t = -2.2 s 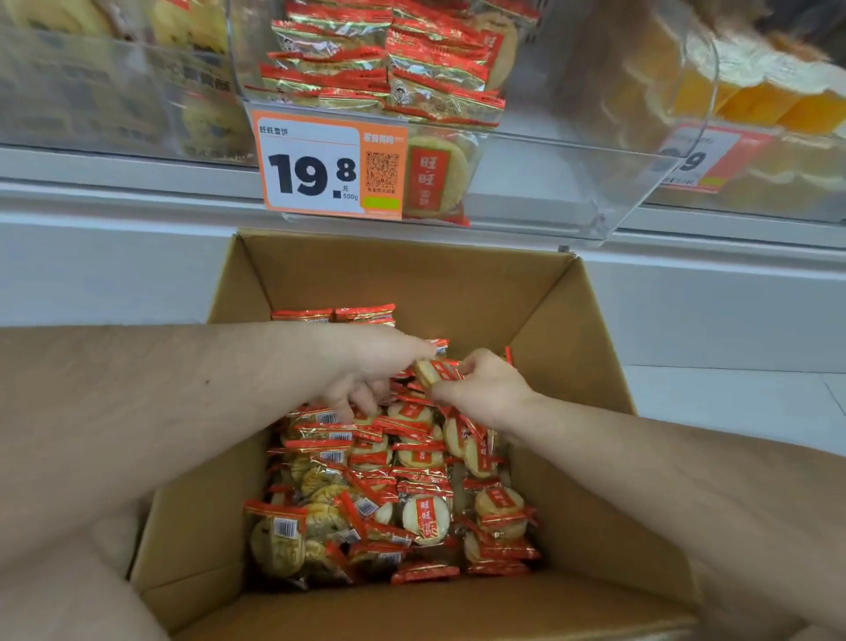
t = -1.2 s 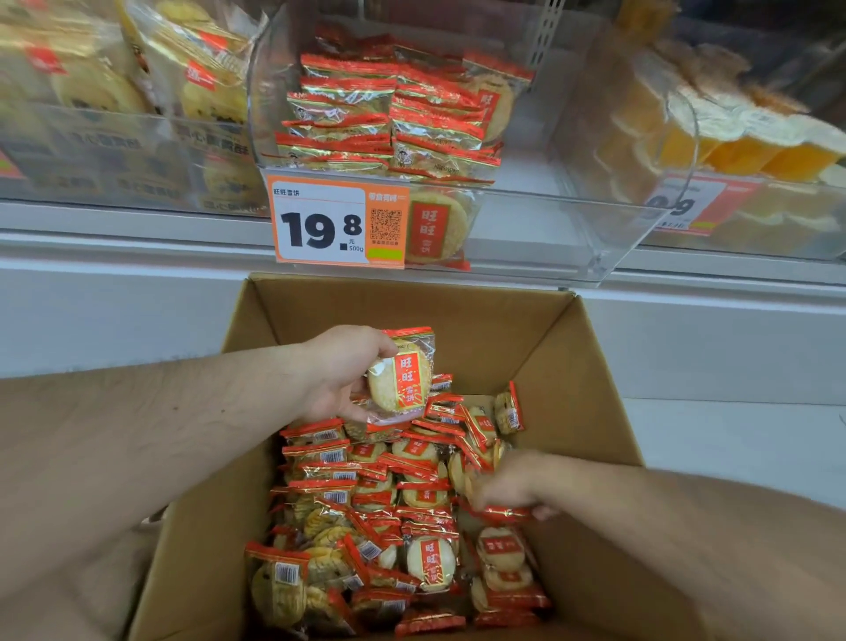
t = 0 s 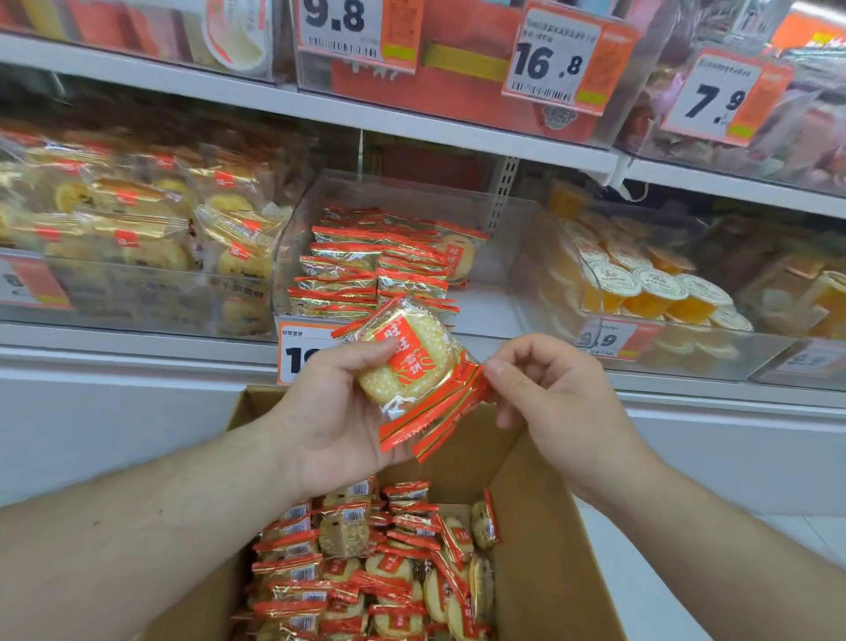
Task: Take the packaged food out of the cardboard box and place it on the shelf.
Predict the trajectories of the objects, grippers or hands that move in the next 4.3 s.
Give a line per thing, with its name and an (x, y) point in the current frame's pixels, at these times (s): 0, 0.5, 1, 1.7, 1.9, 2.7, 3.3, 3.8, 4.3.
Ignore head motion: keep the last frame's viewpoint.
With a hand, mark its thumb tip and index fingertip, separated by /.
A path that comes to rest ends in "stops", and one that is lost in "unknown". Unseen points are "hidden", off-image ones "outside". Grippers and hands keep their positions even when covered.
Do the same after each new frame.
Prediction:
red-trimmed rice cracker packets: (410, 367) (409, 350) (411, 350) (521, 262) (498, 251) (457, 259) (459, 270) stops
left hand: (404, 348)/(440, 354) (406, 324)/(430, 321) (399, 323)/(409, 308) (411, 315)/(407, 304) (411, 345)/(404, 333) (406, 346)/(404, 333) (435, 361)/(439, 353) (384, 505)/(396, 504) (369, 510)/(377, 508)
right hand: (475, 367)/(484, 377) (473, 382)/(489, 375) (478, 395)/(464, 407) (518, 273)/(537, 257) (492, 261)/(513, 245) (457, 267)/(459, 264) (498, 261)/(493, 260) (442, 523)/(456, 529) (478, 547)/(484, 518)

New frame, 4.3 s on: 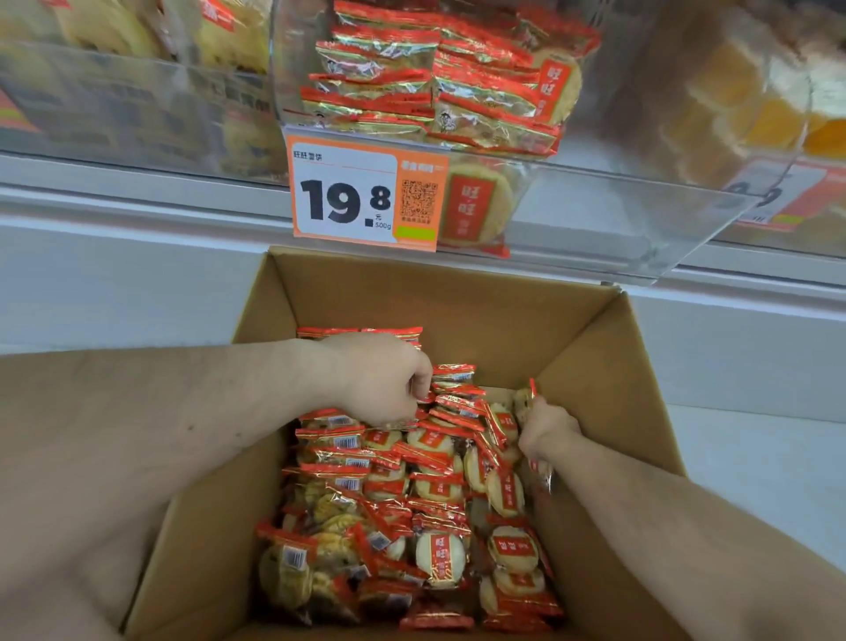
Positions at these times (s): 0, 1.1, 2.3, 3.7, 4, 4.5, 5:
red-trimmed rice cracker packets: hidden (415, 382) (509, 322) (610, 70) (556, 100) (550, 104) (559, 107)
left hand: (414, 394)/(422, 392) (395, 400)/(406, 356) (436, 319)/(460, 300) (475, 200)/(461, 166) (459, 209)/(461, 168) (459, 203)/(464, 165) (489, 186)/(503, 166)
right hand: (525, 434)/(532, 406) (496, 429)/(494, 432) (595, 348)/(603, 331) (595, 82)/(613, 54) (544, 104)/(570, 99) (538, 119)/(545, 110) (640, 49)/(637, 34)

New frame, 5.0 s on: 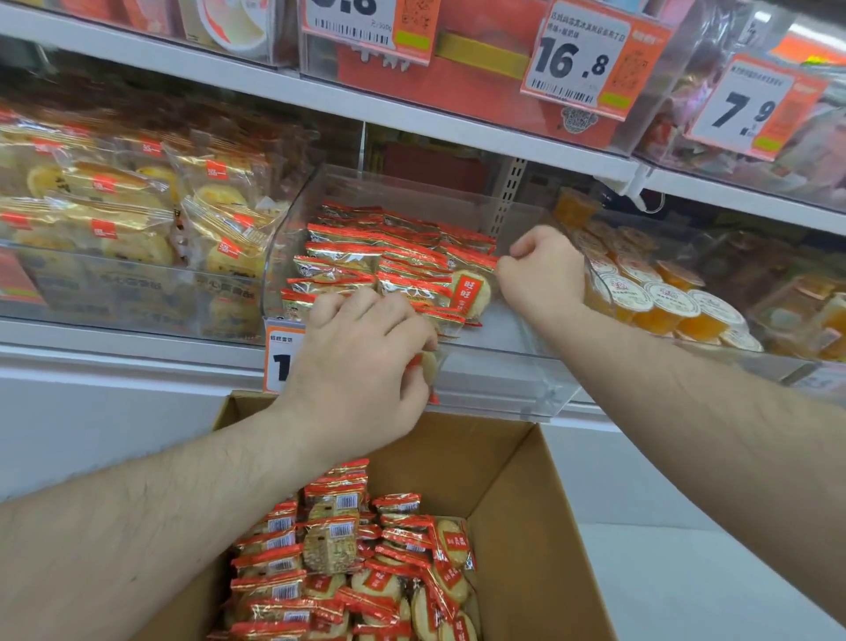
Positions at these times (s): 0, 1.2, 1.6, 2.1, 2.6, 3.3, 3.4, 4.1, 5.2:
red-trimmed rice cracker packets: hidden (348, 496) (326, 490) (325, 513) (335, 497) (416, 426) (422, 426) (545, 257) (469, 295)
left hand: (413, 362)/(423, 350) (338, 469)/(329, 500) (320, 486)/(335, 458) (329, 480)/(345, 474) (349, 454)/(361, 459) (434, 434)/(426, 392) (441, 433)/(442, 382) (408, 361)/(409, 331) (396, 373)/(400, 334)
right hand: (513, 264)/(510, 256) (365, 492)/(384, 495) (411, 540)/(413, 537) (425, 571)/(416, 552) (478, 547)/(488, 560) (477, 507)/(474, 453) (459, 451)/(495, 380) (553, 258)/(566, 249) (463, 306)/(465, 295)

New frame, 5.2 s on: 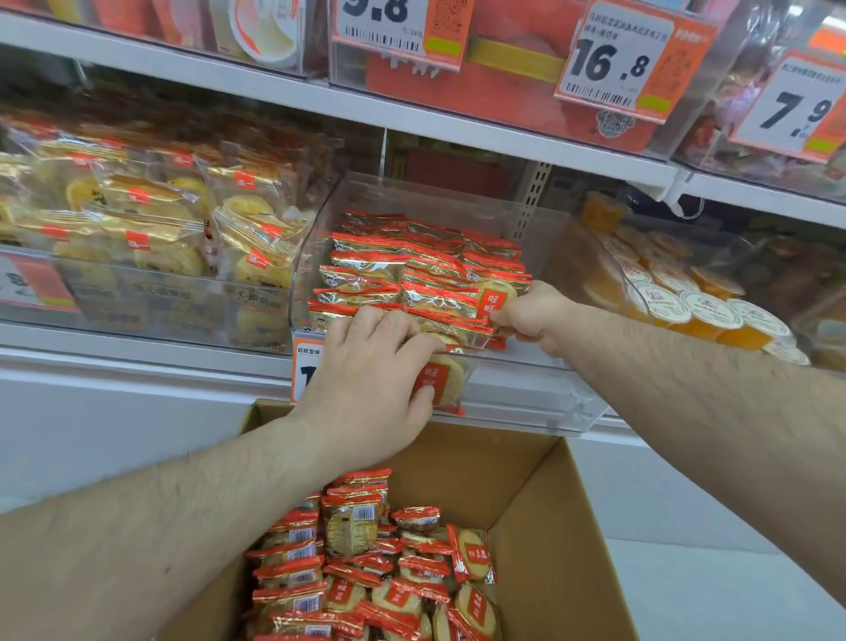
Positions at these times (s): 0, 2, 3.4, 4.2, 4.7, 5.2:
red-trimmed rice cracker packets: hidden (368, 531) (443, 501) (467, 475) (567, 290) (507, 321)
left hand: (424, 388)/(428, 348) (369, 512)/(376, 504) (448, 459)/(450, 467) (466, 481)/(493, 328) (418, 428)/(434, 390) (404, 429)/(414, 400)
right hand: (489, 316)/(491, 305) (406, 534)/(403, 530) (487, 552)/(472, 488) (470, 494)/(474, 435) (563, 301)/(581, 269) (501, 335)/(529, 307)

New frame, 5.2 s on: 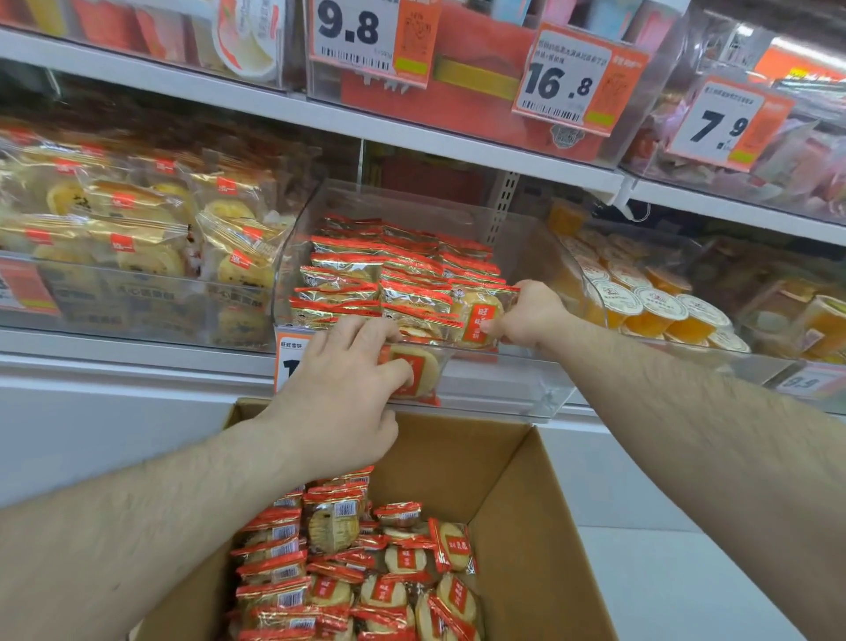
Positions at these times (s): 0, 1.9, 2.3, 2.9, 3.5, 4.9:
red-trimmed rice cracker packets: hidden hidden hidden (278, 511) (276, 511) (448, 442)
right hand: (473, 330)/(499, 304) (304, 597)/(314, 593) (337, 607)/(326, 609) (340, 529)/(338, 516) (376, 534)/(377, 538) (440, 462)/(445, 399)

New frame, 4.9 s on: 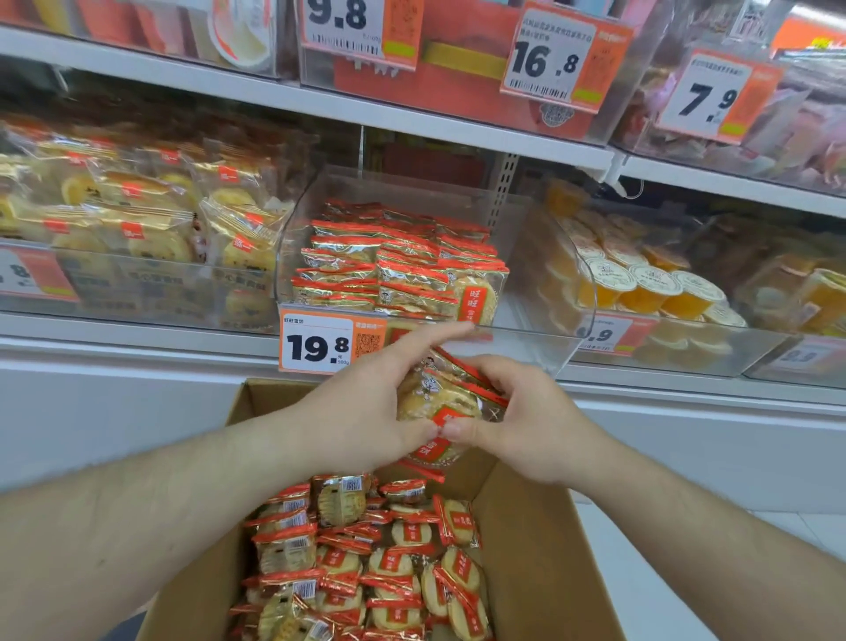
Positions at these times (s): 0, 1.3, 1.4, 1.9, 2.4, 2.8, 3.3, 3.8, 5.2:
red-trimmed rice cracker packets: (443, 414) (468, 324) (469, 323) (473, 329) stops
red-trimmed rice cracker packets: hidden hidden hidden hidden (275, 515) (270, 521) (270, 534) (387, 461) (394, 391)
left hand: (449, 422)/(483, 318) (383, 375)/(396, 343) (384, 374)/(396, 343) (397, 393)/(417, 377) (316, 474)/(330, 465) (298, 478)/(309, 471) (302, 497)/(304, 493) (383, 430)/(391, 431) (375, 374)/(367, 351)
right hand: (433, 429)/(438, 371) (466, 320)/(484, 291) (466, 321)/(484, 292) (471, 294)/(490, 275) (353, 514)/(353, 511) (322, 534)/(317, 539) (317, 575)/(316, 554) (408, 492)/(398, 448) (458, 375)/(449, 396)

